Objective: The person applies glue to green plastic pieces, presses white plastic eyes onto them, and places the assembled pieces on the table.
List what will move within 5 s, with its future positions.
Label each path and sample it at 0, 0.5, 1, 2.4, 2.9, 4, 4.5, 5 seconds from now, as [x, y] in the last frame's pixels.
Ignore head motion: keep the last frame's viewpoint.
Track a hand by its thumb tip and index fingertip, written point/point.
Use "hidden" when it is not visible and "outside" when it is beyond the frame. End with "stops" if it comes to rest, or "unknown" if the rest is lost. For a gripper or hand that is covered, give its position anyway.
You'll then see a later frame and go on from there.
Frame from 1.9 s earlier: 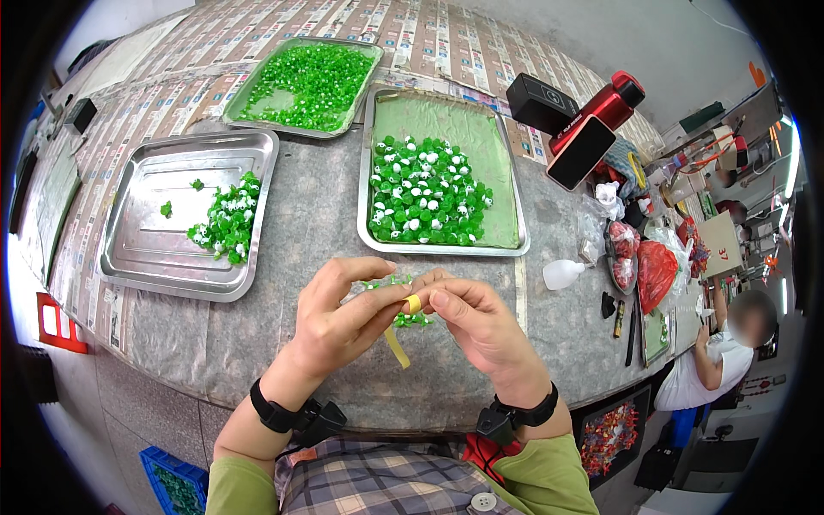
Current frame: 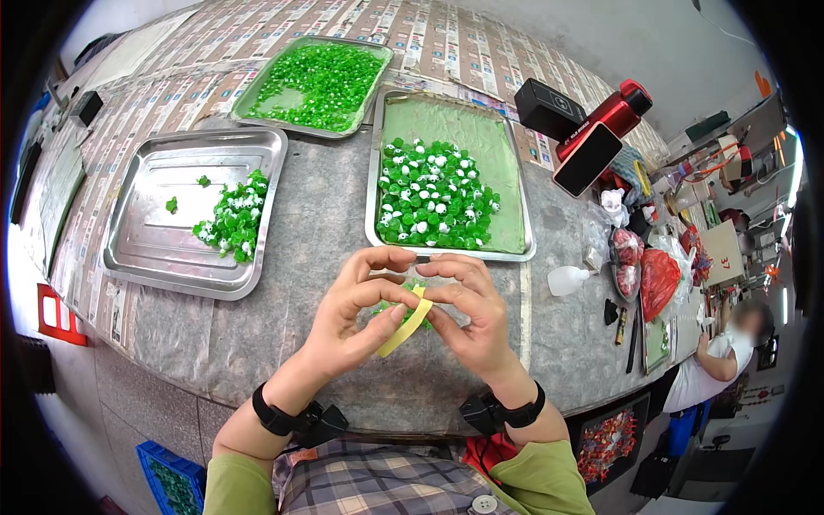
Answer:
yellow tape strip: [413, 318] [417, 335] [414, 327] [409, 310] [414, 312] [428, 288] [420, 284] [421, 282]
left hand: [403, 311]/[416, 300] [413, 323]/[424, 303] [400, 311]/[408, 292] [403, 307]/[400, 297] [415, 306]/[419, 325] [413, 297]/[418, 299] [412, 300]/[413, 290] [416, 301]/[420, 292]
right hand: [427, 311]/[423, 293] [427, 313]/[426, 302] [426, 318]/[421, 310] [429, 340]/[414, 327] [437, 335]/[420, 324] [456, 295]/[431, 288] [445, 293]/[421, 283] [446, 291]/[423, 283]

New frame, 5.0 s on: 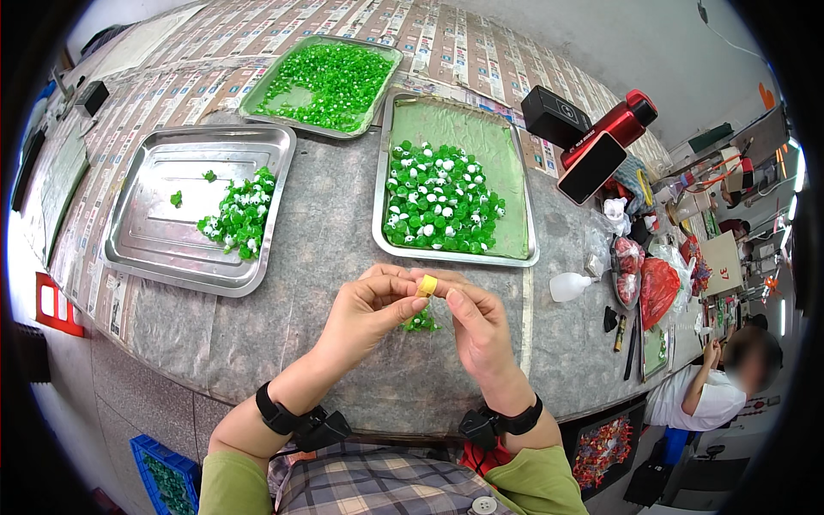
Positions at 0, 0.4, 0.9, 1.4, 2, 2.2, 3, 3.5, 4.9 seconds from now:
yellow tape strip: [427, 285] [421, 288] [427, 294] [443, 301] [425, 308] [417, 301] [445, 287] [428, 280] [420, 285]
left hand: [421, 302]/[425, 294] [425, 306]/[426, 302] [422, 304]/[431, 301] [427, 314]/[427, 290] [417, 319]/[419, 303] [416, 301]/[409, 295] [405, 290]/[400, 274] [419, 303]/[410, 292] [418, 302]/[414, 294]
right hand: [451, 294]/[429, 285] [438, 302]/[422, 288] [439, 305]/[427, 289] [442, 302]/[437, 289] [428, 315]/[424, 298] [426, 325]/[421, 307] [474, 306]/[437, 291] [477, 302]/[425, 275] [437, 328]/[419, 286]

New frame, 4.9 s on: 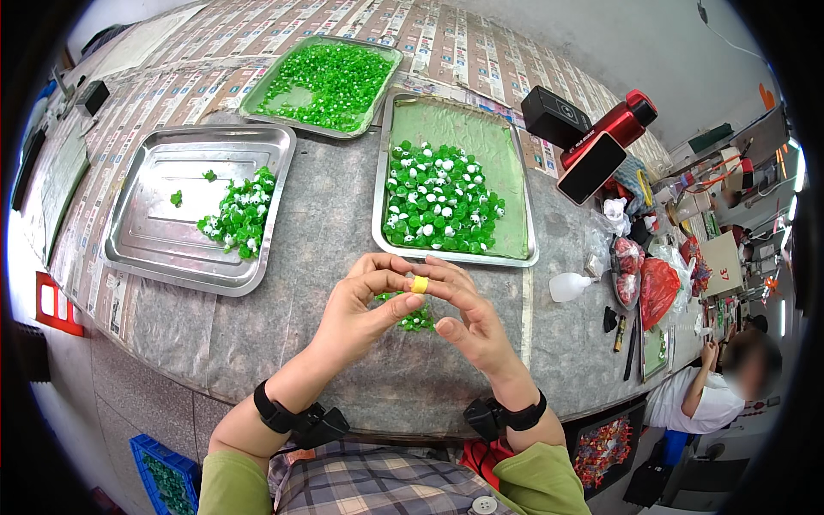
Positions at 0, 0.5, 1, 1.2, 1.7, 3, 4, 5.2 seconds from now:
white plastic glue bottle: [568, 287] [568, 287] [568, 287] [568, 287] [568, 287] [568, 287] [574, 283] [524, 295]
yellow tape strip: [420, 285] [420, 296] [417, 302] [408, 299] [405, 300] hidden [573, 267] [535, 274]
left hand: [417, 302]/[414, 294] [424, 323]/[412, 277] [420, 317]/[426, 292] [418, 317]/[418, 293] [424, 320]/[428, 294] [426, 315]/[451, 320] [410, 290]/[407, 279] [404, 298]/[413, 290]
right hand: [436, 328]/[419, 286] [492, 297]/[413, 296] [493, 299]/[412, 307] [460, 331]/[408, 304] [476, 315]/[404, 307] [466, 349]/[418, 332] [566, 280]/[567, 273] [516, 318]/[520, 279]

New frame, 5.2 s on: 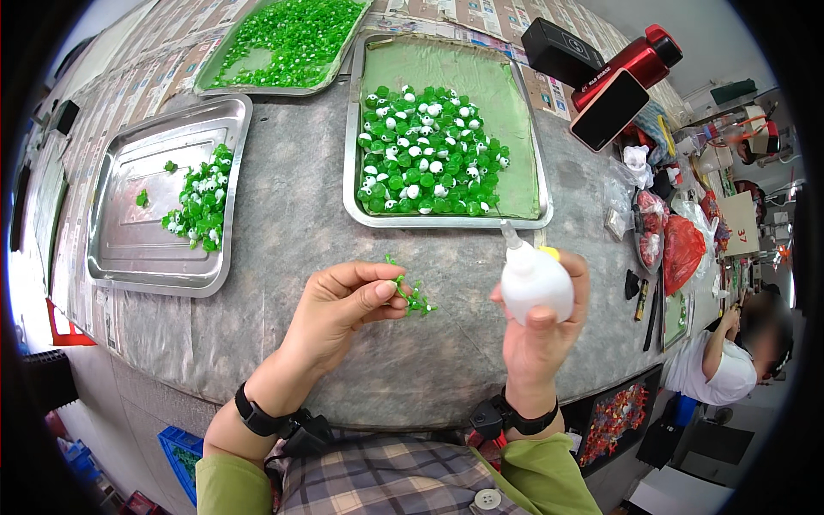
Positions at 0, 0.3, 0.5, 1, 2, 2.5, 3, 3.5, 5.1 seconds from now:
white plastic glue bottle: [534, 283] [553, 310] [530, 332] [516, 329] [534, 325] [514, 321] [596, 245] hidden [587, 262]
yellow tape strip: [550, 252] [576, 278] [560, 298] [544, 295] [561, 290] [539, 284] [536, 233] [533, 201] [428, 273]
right hand: [523, 318]/[530, 254] [564, 348]/[581, 274] [537, 381]/[561, 296] [513, 367]/[556, 290] [551, 359]/[559, 288] [533, 350]/[537, 288] [590, 246]/[601, 224] [543, 216]/[555, 206] [429, 299]/[424, 272]

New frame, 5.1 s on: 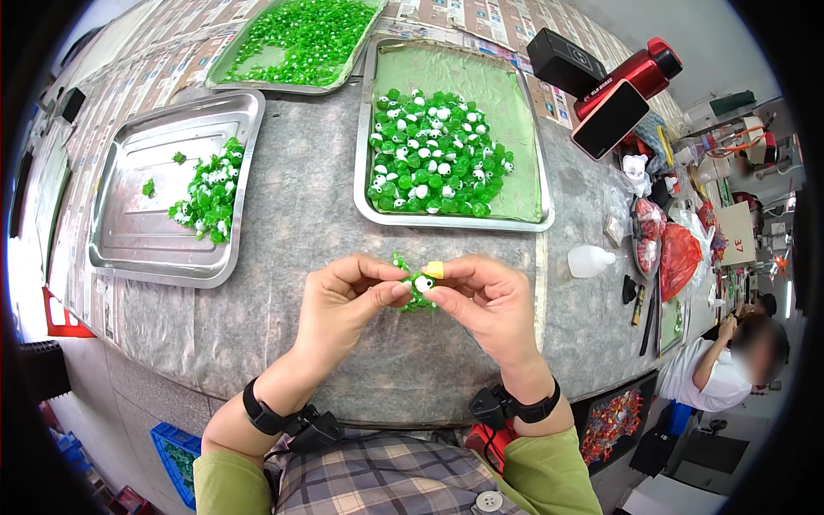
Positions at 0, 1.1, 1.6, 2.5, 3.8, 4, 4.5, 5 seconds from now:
white plastic glue bottle: [588, 261] [588, 261] [588, 261] [588, 258] [530, 306] [531, 302] [528, 306] [585, 254]
yellow tape strip: [435, 269] [419, 265] [422, 280] hidden [551, 275] [552, 270] [549, 273] [610, 241]
left hand: [397, 285]/[400, 274] [400, 292]/[396, 281] [307, 224]/[296, 198] [384, 267]/[390, 257] [392, 281]/[400, 280] [392, 279]/[400, 281] [394, 281]/[395, 269] [393, 277]/[392, 262]
right hand: [435, 294]/[431, 268] [431, 288]/[419, 260] [440, 303]/[436, 278] [573, 261]/[591, 245] [477, 342]/[544, 280] [498, 338]/[556, 273] [504, 337]/[552, 274] [581, 263]/[599, 243]

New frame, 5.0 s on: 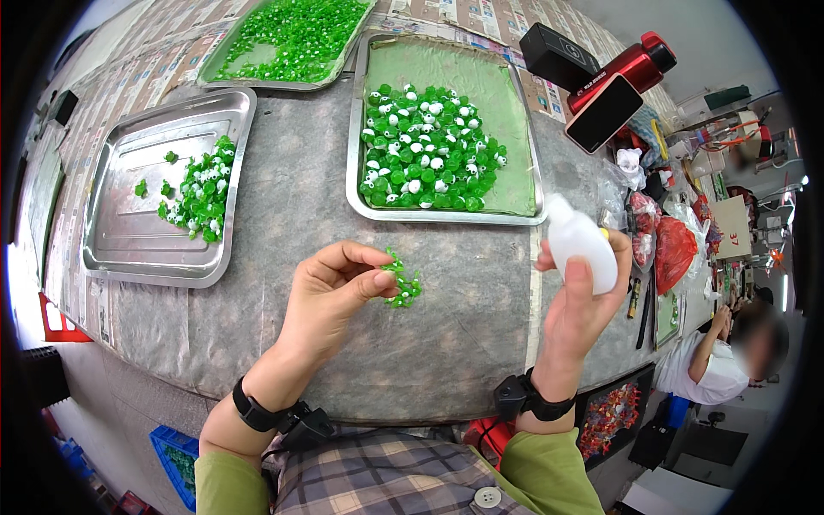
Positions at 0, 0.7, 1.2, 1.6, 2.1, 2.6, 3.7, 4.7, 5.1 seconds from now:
yellow tape strip: [604, 233] [652, 238] [477, 171] [444, 245] [423, 266] [431, 257] [418, 255] [415, 274] [428, 275]
small green plastic piece: [393, 272] [394, 269] [400, 280] [411, 322] [426, 307] [404, 278] [407, 290] [403, 291] [412, 302]
white and green plastic eye piece: hidden hidden [475, 201] [430, 303] [422, 284] [418, 276] [418, 286] [413, 290] [422, 304]
left hand: [385, 273]/[384, 258] [383, 271]/[383, 259] [391, 278]/[392, 268] [399, 315]/[411, 305] [410, 309]/[415, 296] [389, 280]/[391, 269] [396, 294]/[396, 283] [400, 300]/[392, 290] [408, 313]/[399, 303]
right hand: [575, 256]/[593, 235] [620, 241]/[647, 234] [474, 213]/[481, 175] [439, 312]/[434, 251] [433, 291]/[424, 261] [426, 287]/[424, 264] [427, 291]/[417, 266] [420, 298]/[409, 277] [428, 317]/[421, 278]

